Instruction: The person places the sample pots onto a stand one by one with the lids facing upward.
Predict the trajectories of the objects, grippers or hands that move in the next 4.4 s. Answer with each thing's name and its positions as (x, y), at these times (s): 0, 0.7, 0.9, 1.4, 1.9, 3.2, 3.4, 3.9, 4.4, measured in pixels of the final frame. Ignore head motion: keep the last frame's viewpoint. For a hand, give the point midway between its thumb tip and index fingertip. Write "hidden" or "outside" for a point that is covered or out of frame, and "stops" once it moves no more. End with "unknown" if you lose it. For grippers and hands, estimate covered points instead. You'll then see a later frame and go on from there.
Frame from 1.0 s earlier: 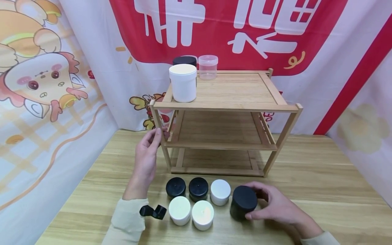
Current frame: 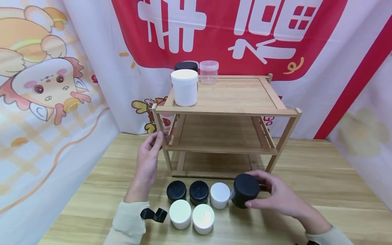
large black pot: (245, 191) (244, 183) (245, 182) (247, 168) (243, 150) (245, 113) (245, 108) (242, 91) (242, 76)
right hand: (241, 190) (240, 182) (240, 180) (242, 166) (240, 148) (243, 109) (244, 105) (242, 86) (241, 73)

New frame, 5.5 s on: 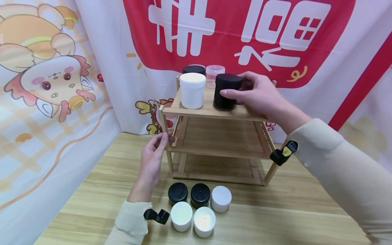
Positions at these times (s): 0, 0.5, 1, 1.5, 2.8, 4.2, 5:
large black pot: (227, 91) (222, 87) (218, 84) stops
right hand: (224, 86) (220, 83) (219, 81) (217, 79) (218, 76) (223, 69) (242, 110)

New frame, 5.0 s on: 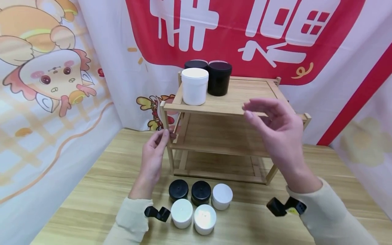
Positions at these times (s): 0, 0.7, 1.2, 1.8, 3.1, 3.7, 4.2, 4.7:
right hand: (245, 107) (237, 158) (229, 171) (223, 185) (219, 195) (218, 195) (218, 195) (220, 192)

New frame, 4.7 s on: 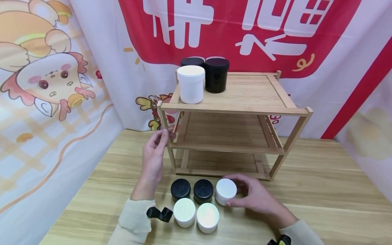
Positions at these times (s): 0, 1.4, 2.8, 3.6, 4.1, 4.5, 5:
small white pot: (226, 192) (232, 177) (240, 154) (245, 138) (250, 128) (254, 121) (258, 111)
right hand: (222, 190) (228, 174) (236, 150) (241, 133) (246, 122) (251, 114) (256, 104)

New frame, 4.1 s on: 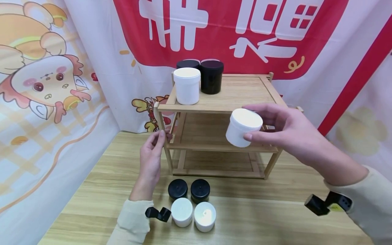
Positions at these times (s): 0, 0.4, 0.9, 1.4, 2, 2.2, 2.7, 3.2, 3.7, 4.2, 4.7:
small white pot: (244, 127) (248, 120) (251, 111) (252, 100) (251, 81) (250, 76) (244, 66) (232, 70) (228, 79) (227, 84) (223, 89)
right hand: (240, 122) (245, 114) (249, 104) (250, 93) (251, 75) (251, 68) (243, 60) (228, 63) (225, 71) (222, 77) (220, 83)

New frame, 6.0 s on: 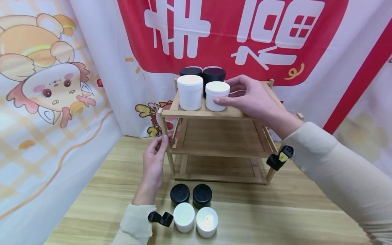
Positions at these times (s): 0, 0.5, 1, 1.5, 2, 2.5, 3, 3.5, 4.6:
right hand: (218, 92) (245, 91) (262, 113) (252, 140) (241, 156) (231, 172) (218, 191) (211, 207) (203, 220)

